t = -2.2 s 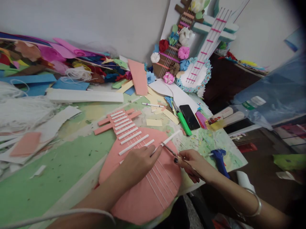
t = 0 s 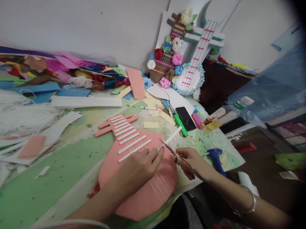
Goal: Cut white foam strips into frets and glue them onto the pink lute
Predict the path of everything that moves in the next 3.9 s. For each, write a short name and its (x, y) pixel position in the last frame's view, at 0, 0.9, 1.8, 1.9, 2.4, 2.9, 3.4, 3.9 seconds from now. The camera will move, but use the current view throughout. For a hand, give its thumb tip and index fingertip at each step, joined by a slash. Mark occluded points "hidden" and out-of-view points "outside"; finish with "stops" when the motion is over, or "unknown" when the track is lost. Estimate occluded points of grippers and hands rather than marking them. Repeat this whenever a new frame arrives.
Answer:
pink foam lute: (137, 169) (137, 169) (137, 169) (137, 169) (137, 169) (137, 169) (137, 169) (135, 163)
gold-handled scissors: (180, 159) (180, 140) (176, 138) stops
long white foam strip: (160, 148) (151, 157) (143, 161) (143, 160) (141, 158) stops
left hand: (150, 159)/(162, 149) (149, 161)/(154, 149) (121, 175)/(125, 173) (121, 175)/(125, 172) (121, 175)/(120, 175) (119, 175)/(120, 174) (118, 176)/(119, 177) (119, 171)/(108, 157)
right hand: (171, 159)/(181, 164) (179, 144)/(182, 145) (164, 147)/(158, 147) (163, 145)/(157, 145) (160, 142)/(156, 142) stops

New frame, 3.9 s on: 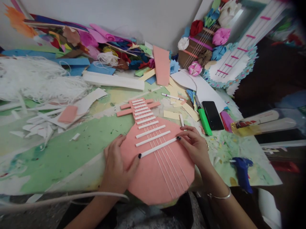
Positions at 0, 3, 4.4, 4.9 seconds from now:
pink foam lute: (154, 151) (145, 107) (144, 111) (145, 110)
long white foam strip: (159, 147) (149, 110) (146, 116) (148, 114)
left hand: (136, 154)/(128, 139) (126, 108)/(117, 86) (129, 113)/(121, 87) (129, 112)/(120, 87)

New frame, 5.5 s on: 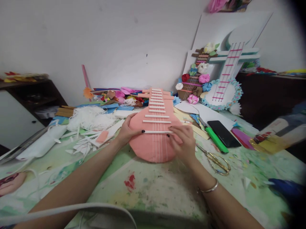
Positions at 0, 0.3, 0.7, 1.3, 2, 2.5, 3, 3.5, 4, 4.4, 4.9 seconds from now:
short white foam strip: hidden hidden hidden hidden hidden hidden (190, 137) (159, 129) stops
right hand: (170, 135)/(168, 129) (168, 133)/(182, 119) (165, 136)/(180, 120) (173, 130)/(179, 120) (173, 131)/(180, 121) (183, 126)/(186, 121) (192, 137)/(194, 140) (168, 130)/(165, 129) (168, 129)/(164, 123) stops

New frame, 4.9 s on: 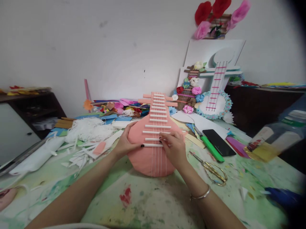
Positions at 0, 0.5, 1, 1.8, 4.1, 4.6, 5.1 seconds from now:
pink foam lute: (156, 138) (156, 139) (156, 139) (156, 139) (158, 145) stops
long white foam strip: (156, 146) (156, 146) (156, 146) (156, 146) (166, 138) stops
short white foam strip: (154, 139) (153, 139) (153, 140) (154, 139) (153, 136) (154, 142) (158, 144)
blue hot glue gun: (284, 199) (284, 199) (284, 199) (284, 199) hidden hidden outside
left hand: (144, 144)/(137, 123) (144, 144)/(137, 123) (144, 145)/(138, 123) (145, 145)/(138, 123) (155, 140)/(153, 137) (158, 143)/(157, 141) (162, 148)/(160, 144)

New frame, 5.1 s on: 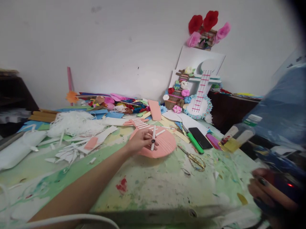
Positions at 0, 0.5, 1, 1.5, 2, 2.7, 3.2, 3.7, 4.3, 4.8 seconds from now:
short white foam strip: (153, 138) (158, 142) (162, 147) (164, 148) (164, 149) (163, 148) (163, 148) (163, 149) (151, 130) (150, 129)
blue hot glue gun: (280, 178) (176, 128) (183, 131) (185, 134) (183, 135) (183, 136) (182, 136) (181, 136) (181, 135) (176, 140)
left hand: (158, 141)/(155, 138) (162, 145)/(159, 144) (166, 153)/(165, 150) (164, 161)/(165, 138) (164, 165)/(165, 140) (162, 166)/(163, 143) (162, 165)/(163, 145) (163, 161)/(163, 145) (150, 143)/(146, 128) (148, 141)/(144, 127)
right hand: (243, 168)/(239, 173) (160, 135)/(164, 132) (166, 136)/(171, 135) (168, 136)/(173, 135) (167, 137)/(171, 135) (166, 137)/(168, 135) (166, 138)/(168, 136) (166, 138)/(167, 136) (175, 142)/(171, 142) (169, 150)/(166, 142)

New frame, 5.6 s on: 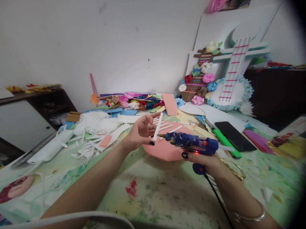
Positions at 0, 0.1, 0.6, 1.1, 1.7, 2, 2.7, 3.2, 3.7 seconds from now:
blue hot glue gun: (193, 144) (193, 143) (192, 146) (193, 146) (192, 145) (194, 142) (196, 137) (194, 143) (196, 137)
right hand: (184, 156)/(181, 146) (184, 155)/(181, 145) (183, 160)/(180, 148) (184, 159)/(180, 147) (185, 158)/(182, 149) (184, 154)/(180, 145) (186, 148)/(184, 145) (186, 157)/(184, 148) (187, 149)/(185, 144)

